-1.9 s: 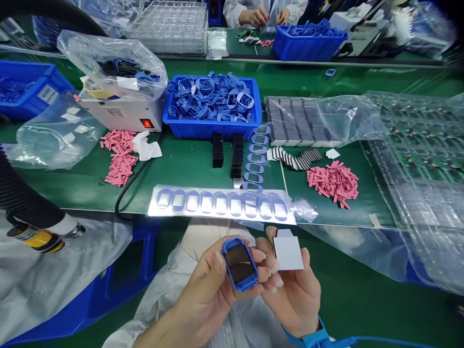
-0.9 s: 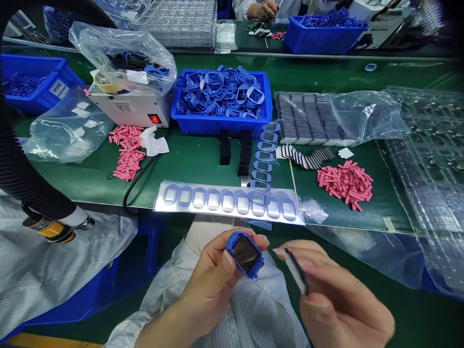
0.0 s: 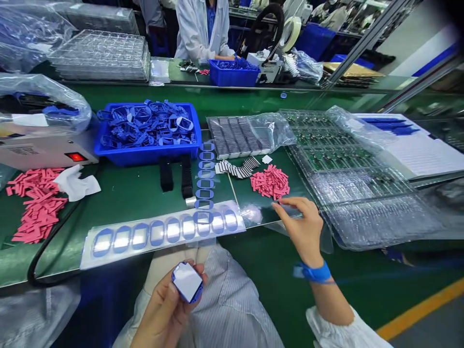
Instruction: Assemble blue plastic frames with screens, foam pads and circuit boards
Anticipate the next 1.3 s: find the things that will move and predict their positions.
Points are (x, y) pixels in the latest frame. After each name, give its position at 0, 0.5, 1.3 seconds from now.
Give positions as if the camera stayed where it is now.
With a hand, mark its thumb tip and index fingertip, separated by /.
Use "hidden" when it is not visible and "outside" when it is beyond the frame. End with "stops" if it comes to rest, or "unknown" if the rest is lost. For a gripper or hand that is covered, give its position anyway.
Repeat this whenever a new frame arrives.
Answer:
pink foam strip: hidden (291, 204) (199, 281)
left hand: (180, 280)/(190, 262) (188, 276)/(197, 262) (170, 273)/(192, 258)
right hand: (274, 205)/(277, 206) (282, 197)/(282, 199) (219, 270)/(199, 282)

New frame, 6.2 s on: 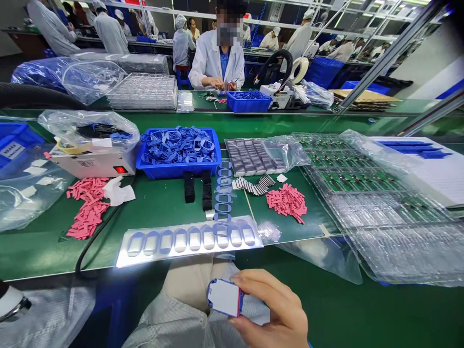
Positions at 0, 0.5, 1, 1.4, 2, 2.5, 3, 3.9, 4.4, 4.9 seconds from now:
blue plastic frame with screen: (224, 298) (230, 282) (239, 269) (258, 278) (237, 276) (230, 281) (184, 267) (227, 233) (221, 251) outside
white backing plate: (224, 297) (230, 281) (239, 269) (255, 279) hidden hidden hidden hidden hidden hidden
pink foam strip: (239, 303) (244, 286) (251, 272) (262, 277) hidden hidden hidden hidden hidden hidden
right hand: (235, 316)/(237, 284) (240, 302)/(242, 272) (248, 277)/(246, 261) (261, 280)/(258, 271) (241, 305)/(243, 254) (233, 301)/(231, 252) (241, 257)/(231, 252) (238, 246)/(235, 234) (240, 241)/(239, 228) unknown

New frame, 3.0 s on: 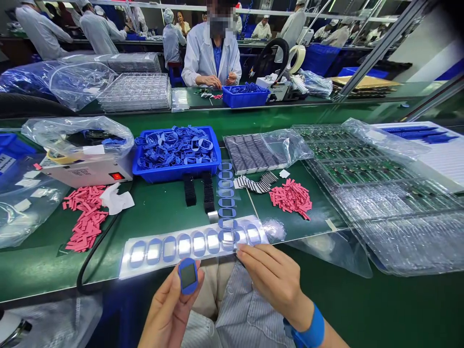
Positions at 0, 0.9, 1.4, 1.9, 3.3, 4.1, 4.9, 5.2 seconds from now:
blue plastic frame with screen: (188, 276) (232, 238) (226, 258) outside outside (191, 308) (230, 284) (230, 281)
blue oval screen cover: (240, 238) (241, 231) (241, 239) hidden outside (241, 281) (270, 270) (269, 268)
left hand: (183, 267)/(191, 259) (227, 232)/(232, 225) (226, 265)/(228, 250) outside outside (183, 302)/(188, 282) (220, 281)/(231, 265) (223, 278)/(231, 264)
right hand: (247, 261)/(237, 257) (244, 251)/(240, 238) (246, 245)/(243, 231) unknown

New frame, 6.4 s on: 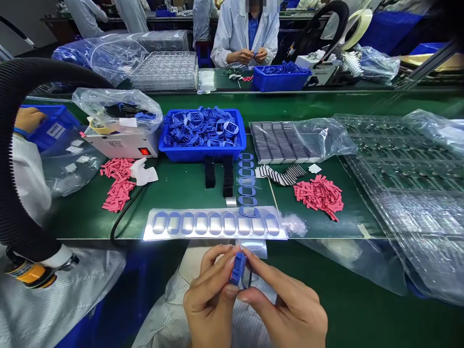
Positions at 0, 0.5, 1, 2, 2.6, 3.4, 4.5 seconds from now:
blue plastic frame with screen: (238, 270) (244, 273) (255, 254) (249, 266) (250, 262) (255, 264) (259, 273)
blue oval screen cover: (246, 274) (249, 273) (258, 256) (249, 269) hidden hidden hidden
left hand: (239, 288)/(239, 263) (238, 290)/(242, 268) (255, 271)/(259, 253) (246, 266)/(251, 263) (241, 266)/(247, 264) (246, 264)/(246, 272) (251, 283)/(251, 261)
right hand: (237, 290)/(247, 249) (238, 290)/(249, 253) (258, 262)/(264, 242) (259, 266)/(248, 261) (248, 263)/(256, 255) (265, 268)/(259, 265) (268, 292)/(275, 251)

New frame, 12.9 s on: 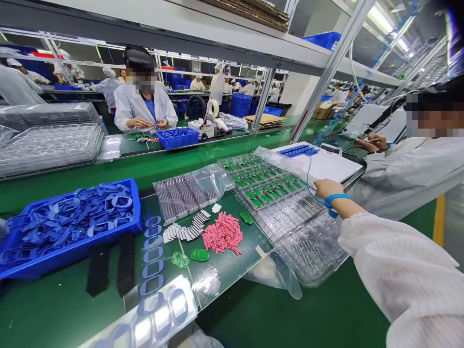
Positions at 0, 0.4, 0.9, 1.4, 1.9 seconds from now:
green circuit board: hidden (307, 175) (239, 222) (188, 312) outside
right hand: (312, 191)/(316, 187) (302, 182)/(305, 179) (230, 214)/(230, 213) (188, 307)/(193, 284) outside

